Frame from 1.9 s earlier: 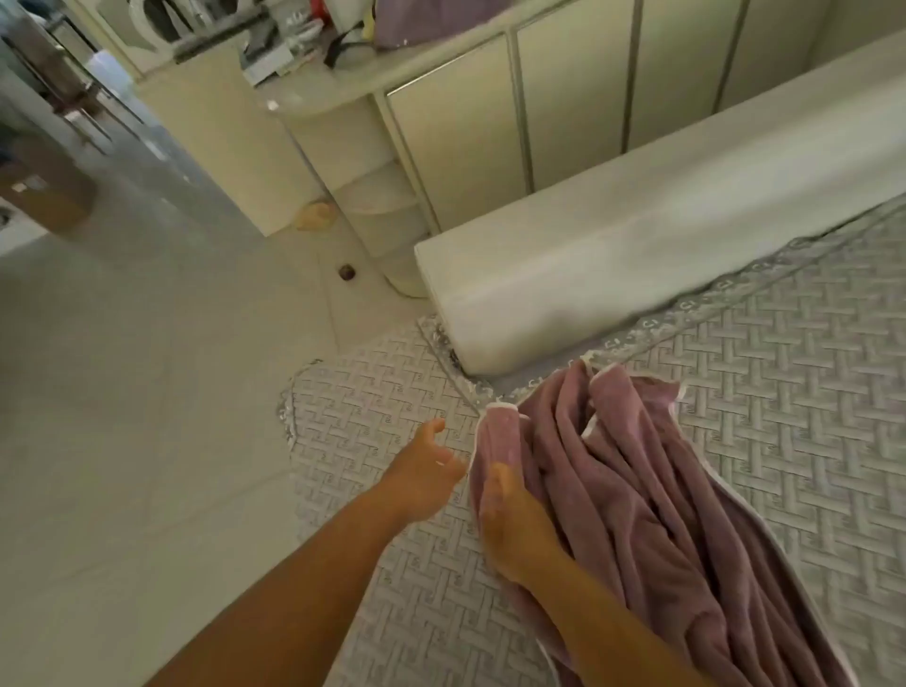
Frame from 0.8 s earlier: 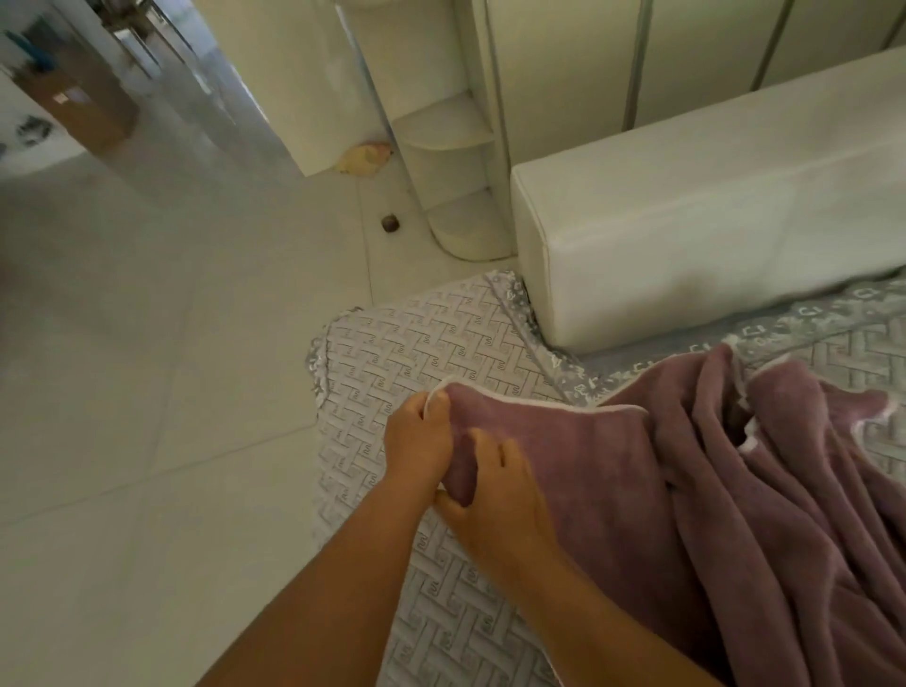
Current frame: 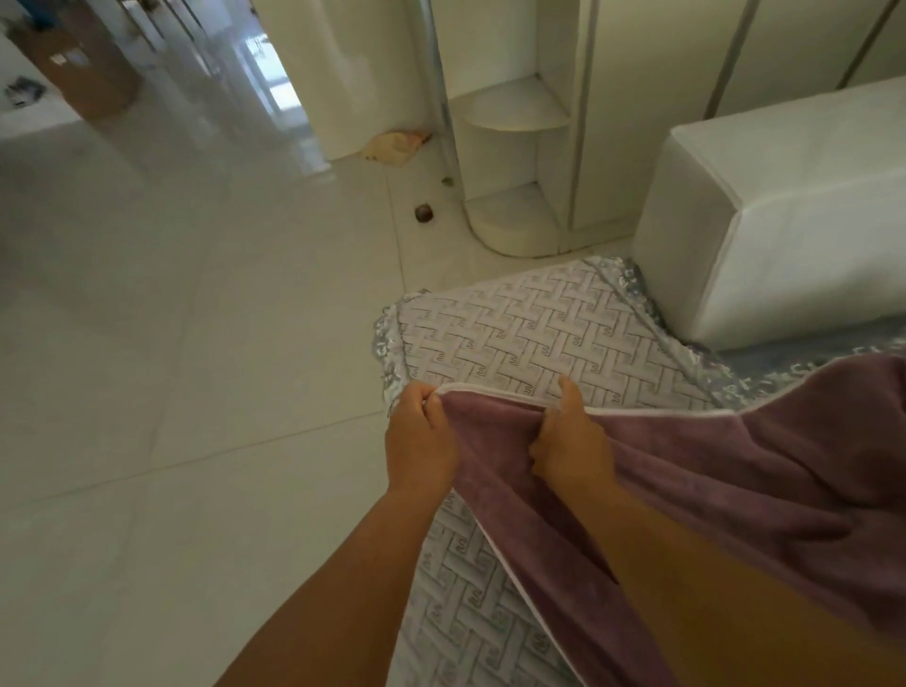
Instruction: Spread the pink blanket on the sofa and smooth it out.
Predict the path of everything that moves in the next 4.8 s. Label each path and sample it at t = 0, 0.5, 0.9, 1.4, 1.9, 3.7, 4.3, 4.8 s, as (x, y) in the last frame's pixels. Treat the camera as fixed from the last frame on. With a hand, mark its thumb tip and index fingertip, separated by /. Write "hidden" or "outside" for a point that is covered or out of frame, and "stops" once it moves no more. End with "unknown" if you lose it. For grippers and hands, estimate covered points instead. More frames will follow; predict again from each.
pink blanket: (708, 496) (626, 452) (575, 455) (632, 509) outside outside outside outside
left hand: (428, 390)/(442, 398) (365, 396)/(377, 404) (372, 397)/(377, 403) (456, 504)/(465, 509) outside outside outside outside
right hand: (549, 426)/(561, 374) (484, 360)/(485, 368) (455, 399)/(462, 349) (460, 477)/(448, 424) outside outside outside outside

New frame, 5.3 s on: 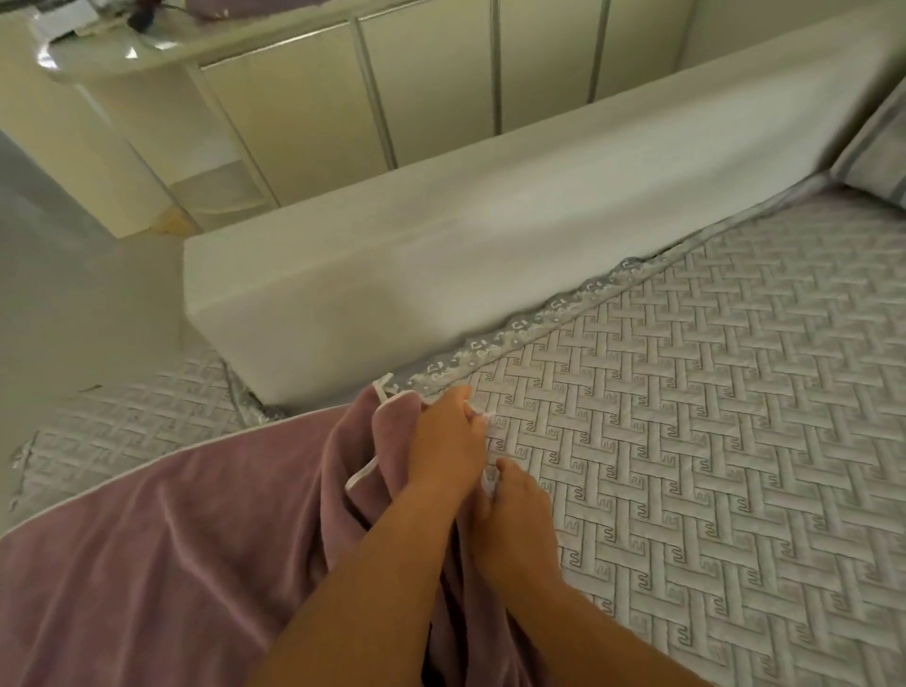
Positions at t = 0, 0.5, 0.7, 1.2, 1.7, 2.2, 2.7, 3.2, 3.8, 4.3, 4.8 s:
pink blanket: (269, 552) (302, 533) (327, 516) (610, 395) (762, 311) (846, 291) (836, 305) (740, 284) (722, 413) (761, 474) outside
left hand: (480, 410)/(473, 386) (468, 388)/(471, 396) (482, 331)/(491, 344) (587, 217)/(590, 234) (735, 161)/(720, 167) (836, 166)/(821, 183) (838, 203)/(829, 220) (883, 254)/(865, 230) outside outside outside
right hand: (471, 473)/(480, 465) (473, 468)/(479, 491) (501, 458)/(499, 467) (663, 295)/(663, 306) (835, 218)/(829, 237) outside outside outside outside outside outside

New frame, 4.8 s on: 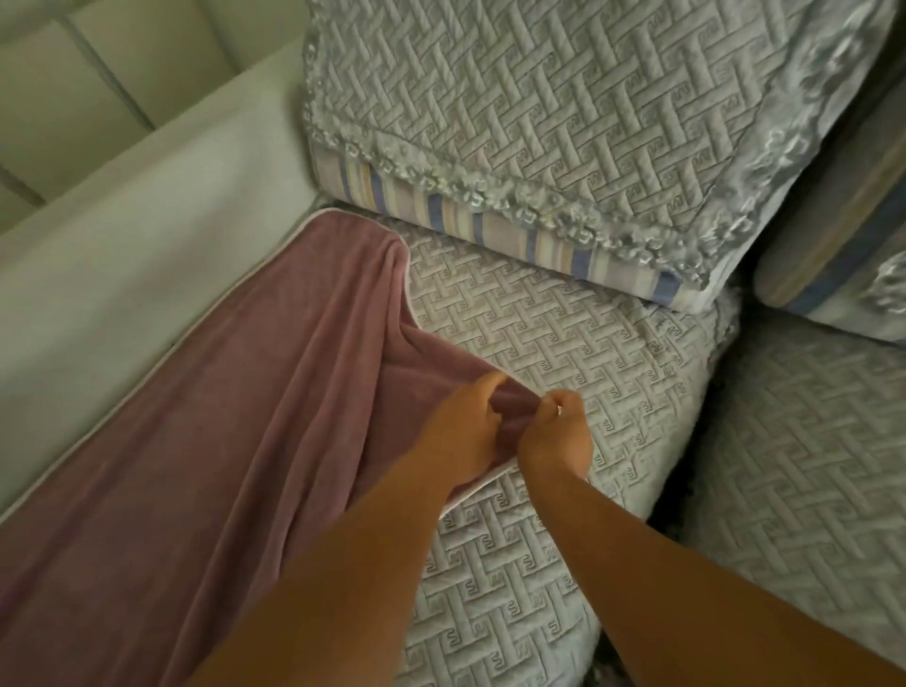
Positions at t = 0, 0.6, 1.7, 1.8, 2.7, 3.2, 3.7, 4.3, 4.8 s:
pink blanket: (241, 482) (397, 351) (435, 344) (422, 355) outside outside outside (272, 511) (272, 511)
left hand: (497, 412)/(506, 369) (567, 321)/(566, 325) (633, 331)/(607, 287) (629, 343)/(620, 302) outside outside outside outside outside
right hand: (556, 398)/(541, 396) (648, 346)/(632, 355) (676, 322)/(686, 325) (666, 325)/(677, 320) outside outside outside outside outside

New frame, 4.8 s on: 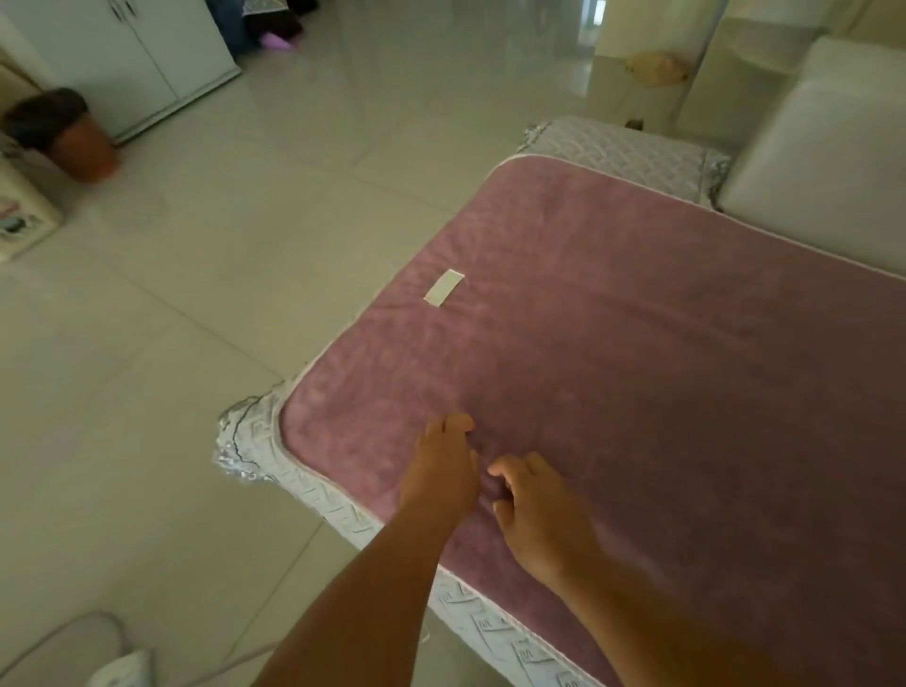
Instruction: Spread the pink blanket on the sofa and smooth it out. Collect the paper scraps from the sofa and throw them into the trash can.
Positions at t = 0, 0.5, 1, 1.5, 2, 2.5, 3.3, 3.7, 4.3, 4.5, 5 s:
pink blanket: (665, 411) (665, 411) (489, 314) (475, 307) (510, 312) outside stops
left hand: (468, 444)/(471, 423) (362, 375)/(359, 345) (283, 399)/(290, 392) (290, 375)/(286, 389) (284, 408)/(287, 388) (388, 180)/(375, 139) unknown
right hand: (491, 487)/(486, 462) (383, 379)/(376, 348) (322, 365)/(310, 360) (301, 362)/(302, 360) (313, 373)/(294, 348) (481, 149)/(521, 118) unknown

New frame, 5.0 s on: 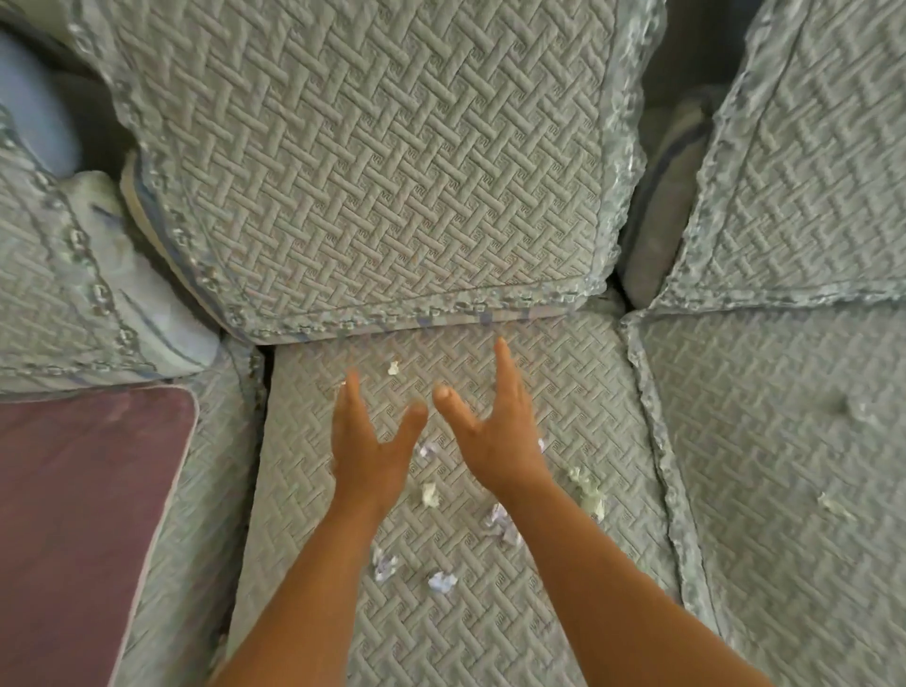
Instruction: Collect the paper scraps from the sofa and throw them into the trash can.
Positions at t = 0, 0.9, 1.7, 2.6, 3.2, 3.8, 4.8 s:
bunch of crumpled paper scraps: (425, 496) (414, 370) (438, 467) (453, 568) (501, 486) (542, 429) hidden
bunch of white and yellowish paper scraps: (573, 489) (573, 489) (506, 477) (476, 503) (541, 482) (580, 461) hidden
left hand: (427, 401)/(354, 362) (430, 371)/(428, 354) (455, 495)/(459, 468) (468, 588)/(460, 560) (515, 479)/(508, 486) (566, 415)/(563, 427) unknown
right hand: (427, 385)/(495, 331) (436, 393)/(436, 358) (473, 484)/(475, 447) (439, 525)/(455, 466) (530, 479)/(534, 471) (577, 458)/(577, 446) unknown

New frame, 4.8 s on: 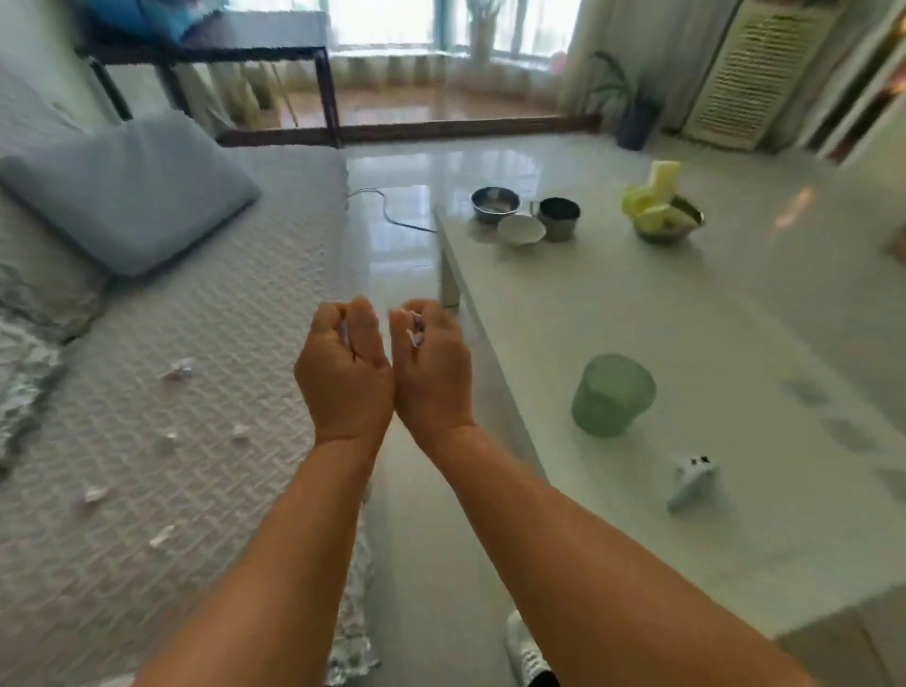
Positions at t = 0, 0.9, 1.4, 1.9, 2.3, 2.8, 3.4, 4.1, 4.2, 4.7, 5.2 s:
bunch of crumpled paper scraps: (345, 337) (620, 361) (609, 391) (609, 391) hidden hidden hidden hidden hidden hidden hidden
bunch of white and yellowish paper scraps: (415, 330) (659, 360) (624, 383) (624, 383) hidden hidden hidden hidden hidden hidden hidden
small white paper scraps: (127, 516) (127, 516) (127, 516) (127, 516) (127, 516) (127, 516) (118, 477) (185, 511) (185, 511) (166, 486) (164, 315)
crumpled white and bluish paper scraps: (191, 414) (191, 414) (191, 414) (191, 414) (191, 414) (191, 414) (172, 365) (187, 435) (183, 430) (246, 450) (195, 300)
left hand: (355, 300)/(365, 330) (640, 334)/(645, 353) (605, 315)/(612, 323) (397, 254)/(397, 258) (142, 298)/(153, 298) (49, 418)/(27, 435) (124, 469)/(105, 471) (181, 498)/(178, 505) (183, 499)/(182, 509) (159, 478)/(167, 479) (146, 319)/(168, 324)
right hand: (395, 313)/(398, 318) (644, 351)/(641, 356) (639, 329)/(634, 334) (447, 238)/(442, 246) (202, 252)/(205, 271) (69, 354)/(73, 338) (171, 384)/(160, 381) (183, 437)/(179, 444) (178, 431)/(172, 439) (246, 459)/(231, 454) (189, 304)/(183, 307)

